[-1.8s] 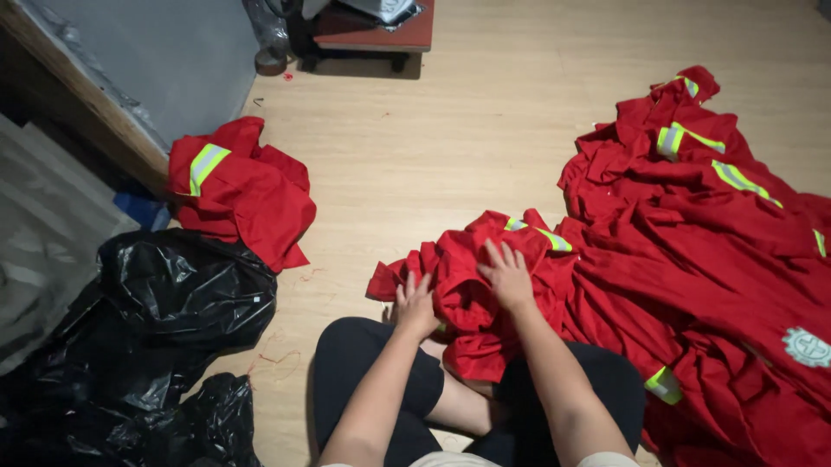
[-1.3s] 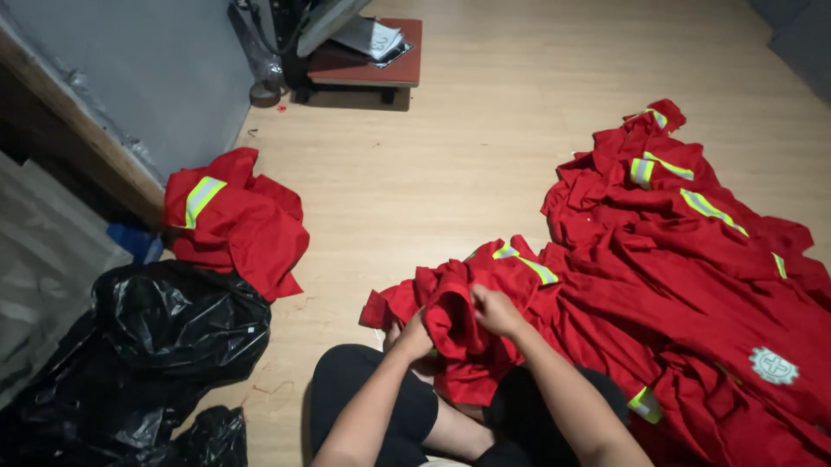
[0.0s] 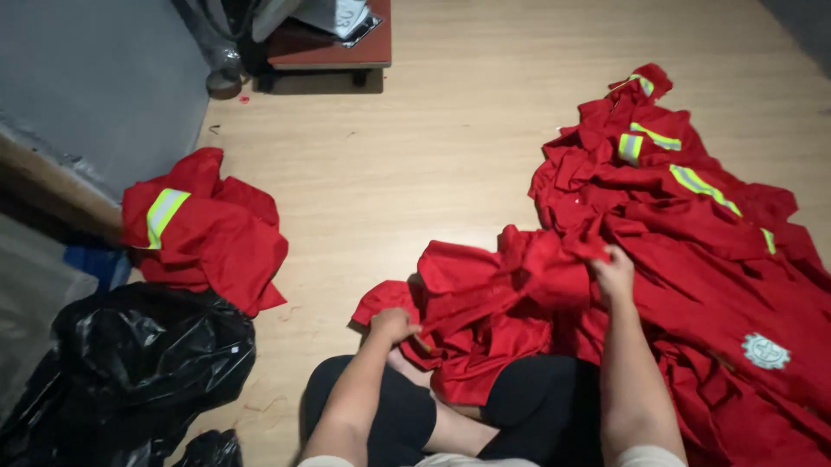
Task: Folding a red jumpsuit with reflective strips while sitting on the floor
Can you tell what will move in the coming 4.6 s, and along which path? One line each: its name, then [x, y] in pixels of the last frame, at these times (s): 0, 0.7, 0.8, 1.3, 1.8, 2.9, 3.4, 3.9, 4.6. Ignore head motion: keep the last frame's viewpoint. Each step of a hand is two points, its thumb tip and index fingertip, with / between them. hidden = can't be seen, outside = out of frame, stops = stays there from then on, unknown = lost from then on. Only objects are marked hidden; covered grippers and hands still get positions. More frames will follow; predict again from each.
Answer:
red work jacket with reflective strips: [487, 305] [498, 306] [501, 311] [509, 311] [508, 279] [493, 292] [496, 288] [492, 286] [465, 272]
left hand: [422, 328]/[410, 325] [484, 270]/[490, 260] [483, 290]/[481, 285] [492, 309]/[500, 284] [433, 229]/[428, 204] [429, 330]/[429, 313] [421, 321]/[419, 313] [369, 234]/[383, 226] [355, 236]/[351, 230]
right hand: [592, 259]/[601, 245] [614, 342]/[615, 322] [625, 335]/[623, 322] [626, 354]/[628, 339] [633, 240]/[639, 234] [621, 236]/[622, 229] [628, 241]/[628, 235] [649, 209]/[647, 200] [596, 229]/[593, 212]

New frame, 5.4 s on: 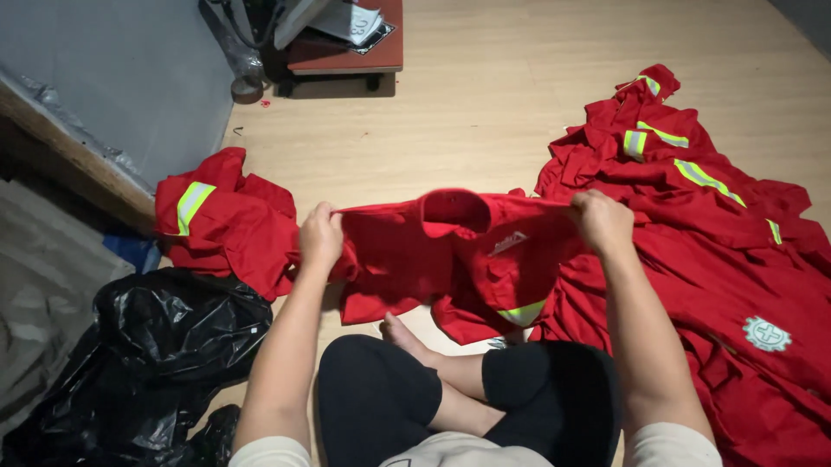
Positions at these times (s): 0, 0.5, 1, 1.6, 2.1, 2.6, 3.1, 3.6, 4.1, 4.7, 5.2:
red work jacket with reflective strips: [448, 259] [442, 222] [438, 282] [446, 232] [424, 246] [424, 251] [423, 250] [419, 251] [424, 253] stops
left hand: [339, 215]/[334, 212] [265, 149]/[270, 146] [226, 260]/[238, 256] [303, 123]/[296, 122] [429, 304]/[421, 271] [387, 307]/[387, 299] [379, 286]/[378, 287] [358, 273]/[356, 273] [430, 302]/[433, 299] [429, 289]/[420, 275] [421, 269]/[417, 270]
right hand: [570, 211]/[573, 211] [621, 141]/[616, 132] [691, 250]/[695, 237] [610, 128]/[611, 117] [491, 273]/[493, 258] [483, 333]/[483, 320] [499, 311]/[499, 310] [498, 313]/[496, 312] [490, 293]/[493, 302] [569, 279]/[573, 291] [556, 277]/[557, 283]

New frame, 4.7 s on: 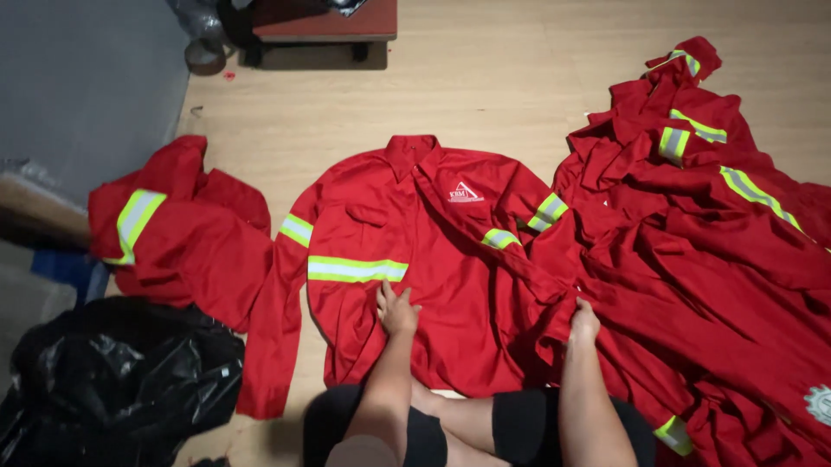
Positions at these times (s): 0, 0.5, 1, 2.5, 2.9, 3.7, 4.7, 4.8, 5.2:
red work jacket with reflective strips: [426, 262] [422, 266] [413, 271] [409, 269] [455, 386] [452, 364] [445, 339] stops
left hand: [420, 307]/[410, 290] [410, 285]/[406, 285] [296, 303]/[272, 315] [342, 286]/[327, 266] [362, 417]/[351, 356] [461, 397]/[448, 379] [434, 309]/[437, 309] stops
right hand: [575, 294]/[577, 303] [561, 292]/[561, 297] [493, 323]/[481, 324] [535, 277]/[540, 258] [591, 369]/[604, 367] [451, 348]/[457, 333] [441, 303]/[447, 303] [442, 308]/[447, 310] [441, 308]/[442, 308]

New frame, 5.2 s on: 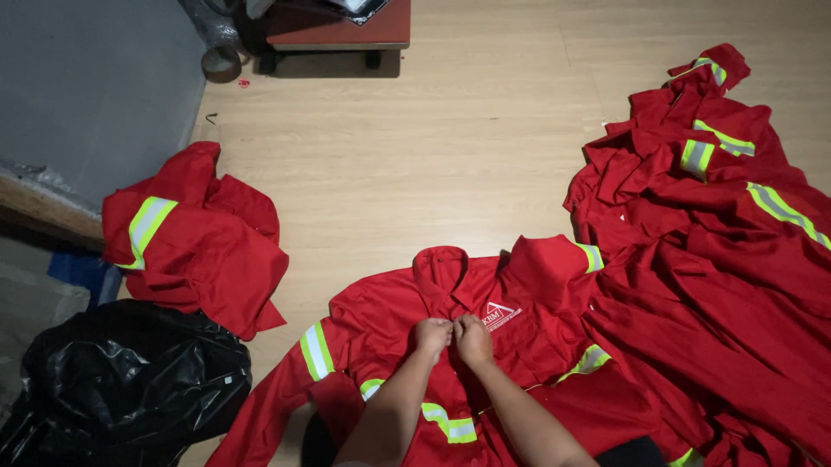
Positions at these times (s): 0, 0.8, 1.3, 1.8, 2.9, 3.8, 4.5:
left hand: [451, 321]/[451, 319] [460, 320]/[454, 319] [450, 324]/[442, 315] [442, 313]/[442, 310] [458, 361]/[457, 364] [458, 359]/[463, 358] [459, 355]/[461, 352]
right hand: [455, 323]/[455, 323] [459, 330]/[459, 327] [454, 326]/[453, 328] [449, 329]/[455, 321] [477, 359]/[473, 358] [462, 359]/[465, 360] [463, 358]/[464, 357]

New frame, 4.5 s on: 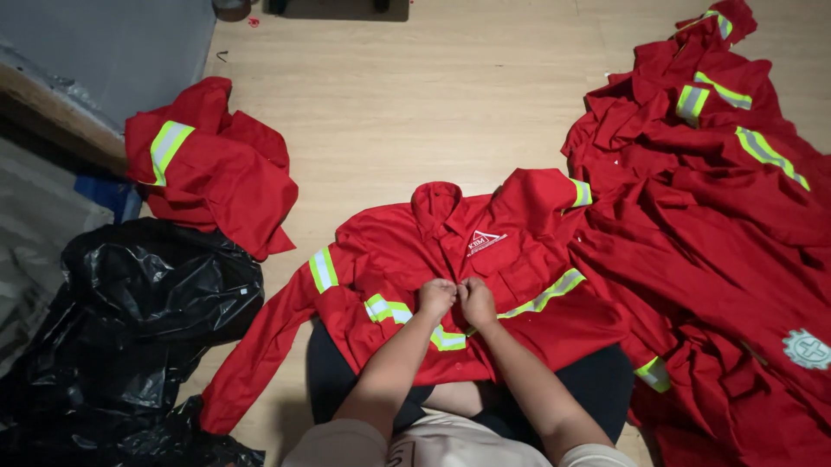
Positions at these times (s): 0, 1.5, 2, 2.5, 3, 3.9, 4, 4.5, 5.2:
red work jacket with reflective strips: [457, 291] [459, 291] [458, 291] [458, 291] [457, 291] [463, 292] [462, 291] [457, 257] [449, 265]
left hand: [456, 286]/[458, 283] [458, 283]/[454, 279] [457, 281]/[454, 279] [460, 283]/[455, 280] [458, 285]/[451, 278] [472, 287]/[463, 274] [467, 281]/[457, 268] [450, 217]/[441, 197] [434, 291]/[436, 295]
right hand: [459, 285]/[461, 285] [457, 289]/[462, 289] [457, 289]/[462, 287] [458, 291]/[463, 292] [454, 293]/[460, 294] [467, 280]/[465, 284] [462, 279]/[461, 280] [464, 303]/[471, 277] [468, 297]/[465, 295]

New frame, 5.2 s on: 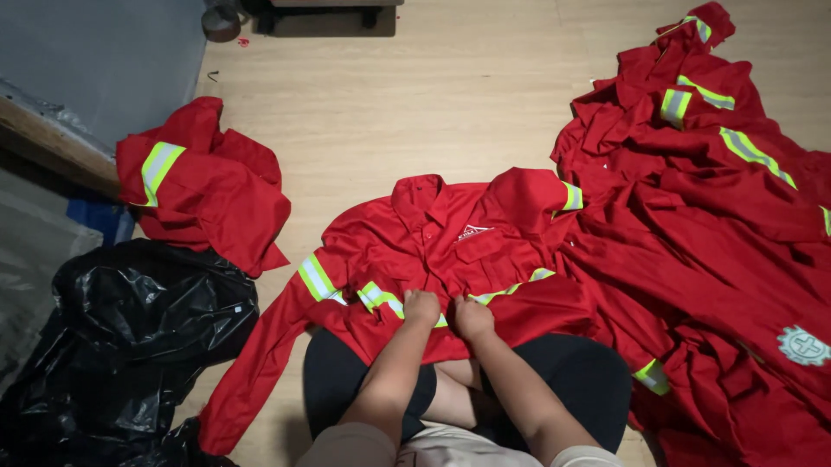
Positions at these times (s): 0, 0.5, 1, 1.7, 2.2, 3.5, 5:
left hand: [430, 302]/[432, 306] [432, 302]/[433, 307] [436, 306]/[436, 312] [452, 289]/[451, 282] [457, 306]/[455, 298] [461, 308]/[457, 301] [456, 290]/[450, 286]
right hand: [464, 307]/[461, 305] [453, 300]/[455, 301] [456, 286]/[456, 283] [455, 284]/[458, 288] [464, 299]/[460, 300] [459, 304]/[459, 302] [455, 300]/[458, 302]

